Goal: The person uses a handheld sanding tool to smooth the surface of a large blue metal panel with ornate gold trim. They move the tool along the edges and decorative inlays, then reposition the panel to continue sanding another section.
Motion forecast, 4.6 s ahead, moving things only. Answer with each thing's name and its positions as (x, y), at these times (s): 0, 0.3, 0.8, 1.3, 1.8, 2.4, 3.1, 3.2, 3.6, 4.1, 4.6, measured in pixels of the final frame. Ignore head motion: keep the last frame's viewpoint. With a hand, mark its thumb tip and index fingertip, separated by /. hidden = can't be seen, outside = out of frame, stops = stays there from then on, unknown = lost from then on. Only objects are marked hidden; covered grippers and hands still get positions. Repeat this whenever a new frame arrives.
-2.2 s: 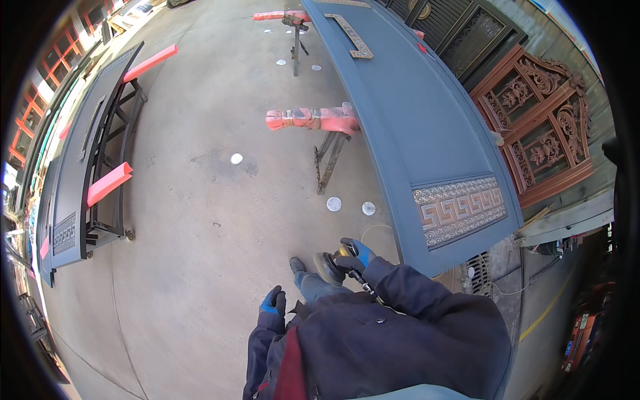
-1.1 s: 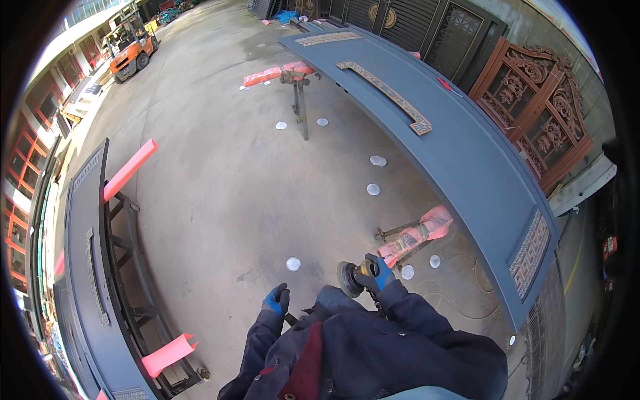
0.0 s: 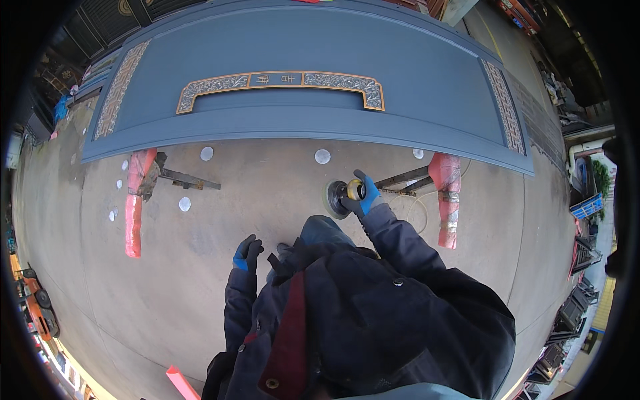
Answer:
yellow and black handheld disc sander: (346, 195) (378, 136) (372, 113) (375, 99) (384, 94) (390, 102) (385, 101) (379, 111) (371, 116) (391, 102) (385, 119)
left hand: (255, 244)/(253, 236) (231, 182)/(230, 178) (192, 153)/(193, 155) (191, 148)/(206, 150) unknown
right hand: (341, 199)/(353, 174) (373, 132)/(393, 127) (370, 117)/(384, 101) (367, 101)/(385, 89) (375, 95)/(393, 85) (381, 102)/(400, 93) (374, 104)/(396, 95) (372, 113)/(389, 102) (369, 120)/(384, 106) (378, 107)/(398, 97) (379, 122)/(398, 109)

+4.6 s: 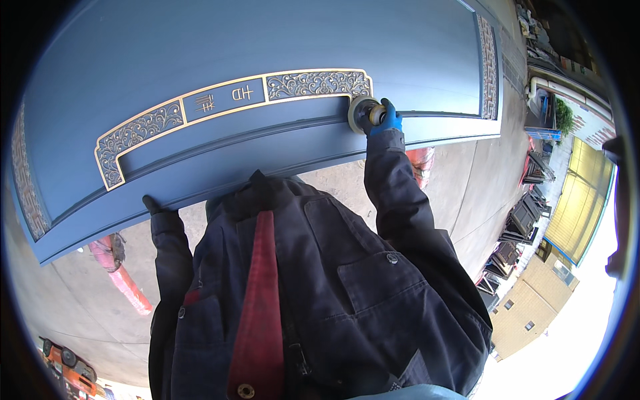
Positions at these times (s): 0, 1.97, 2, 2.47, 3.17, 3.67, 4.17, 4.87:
yellow and black handheld disc sander: (368, 114) (370, 70) (366, 73) (351, 94) (383, 88) (377, 81) (376, 79) (358, 112)
right hand: (362, 120)/(384, 100) (351, 80)/(371, 57) (352, 80)/(373, 58) (351, 97)/(366, 71) (369, 89)/(392, 73) (370, 86)/(389, 65) (368, 87)/(389, 67) (351, 121)/(368, 96)

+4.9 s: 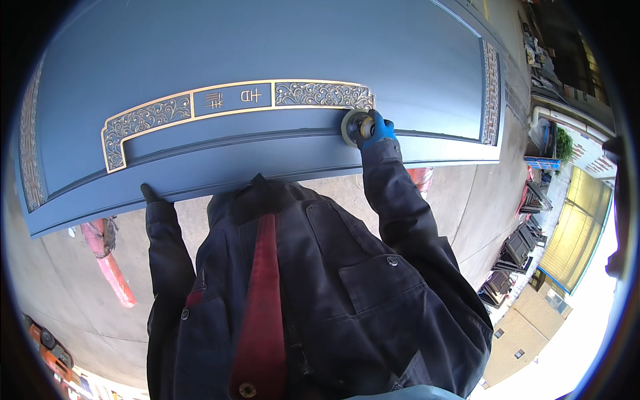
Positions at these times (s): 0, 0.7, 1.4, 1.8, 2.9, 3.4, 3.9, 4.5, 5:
yellow and black handheld disc sander: (360, 127) (291, 86) (209, 103) (343, 103) (290, 83) (348, 84) (360, 87) (360, 108) (289, 103)
left hand: (138, 184)/(153, 170) (137, 182)/(154, 171) (112, 194)/(125, 184) (111, 195)/(123, 184) unknown
right hand: (352, 135)/(371, 112) (293, 103)/(297, 69) (205, 115)/(216, 81) (334, 106)/(356, 90) (288, 94)/(303, 65) (340, 87)/(357, 67) (349, 87)/(366, 69) (350, 108)/(370, 92) (291, 113)/(304, 85)

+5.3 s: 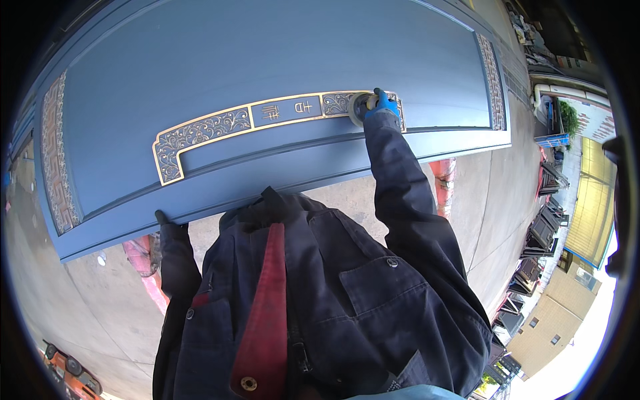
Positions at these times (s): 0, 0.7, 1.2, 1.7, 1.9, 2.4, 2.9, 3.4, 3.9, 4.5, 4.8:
yellow and black handheld disc sander: (366, 106) (368, 91) (384, 95) (341, 88) (391, 91) (270, 117) (296, 98) (281, 104) (260, 108) (325, 96) (229, 114)
left hand: (153, 214)/(165, 203) (153, 214)/(165, 203) (152, 214)/(164, 204) (148, 206)/(160, 198) (149, 205)/(161, 198) (155, 208)/(168, 204) (147, 212)/(138, 204) (159, 200)/(141, 186) (156, 198)/(145, 184) (149, 191)/(138, 178) (149, 191)/(137, 179)
right hand: (360, 109)/(375, 92) (361, 95)/(373, 76) (376, 96)/(389, 80) (341, 95)/(349, 72) (386, 91)/(396, 76) (278, 125)/(279, 95) (292, 103)/(303, 80) (279, 114)/(289, 85) (257, 116)/(267, 88) (312, 98)/(328, 77) (240, 122)/(244, 93)

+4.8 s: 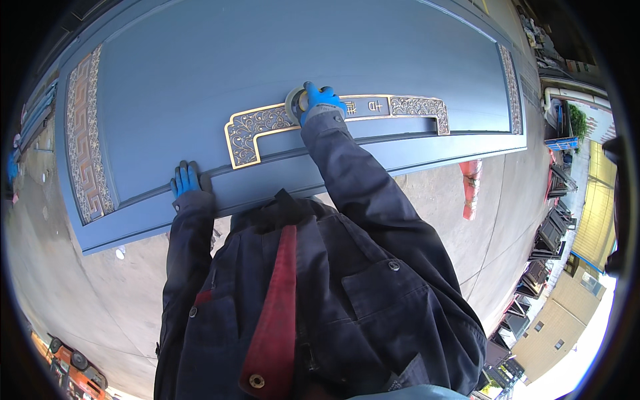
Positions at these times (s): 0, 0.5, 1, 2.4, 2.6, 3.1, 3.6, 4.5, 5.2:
yellow and black handheld disc sander: (301, 104) (376, 97) (386, 103) (400, 108) (399, 103) (392, 96) (402, 98) (248, 117) (244, 123)
right hand: (313, 113)/(317, 86) (372, 101)/(385, 82) (384, 106)/(395, 91) (401, 113)/(410, 96) (402, 107)/(411, 90) (399, 98)/(407, 81) (398, 97)/(410, 83) (247, 125)/(248, 95) (255, 127)/(250, 100)

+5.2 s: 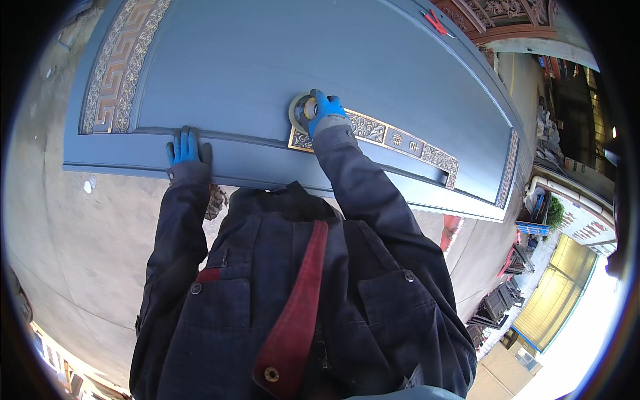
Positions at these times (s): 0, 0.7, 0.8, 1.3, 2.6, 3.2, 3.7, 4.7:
yellow and black handheld disc sander: (307, 110) (308, 103) (314, 100) (321, 95) (393, 144) (358, 136) (363, 136) (399, 131)
right hand: (315, 118)/(322, 93) (316, 112)/(320, 87) (319, 108)/(324, 82) (319, 105)/(329, 80) (389, 147)/(404, 134) (349, 142)/(361, 120) (358, 140)/(373, 122) (393, 129)/(410, 120)

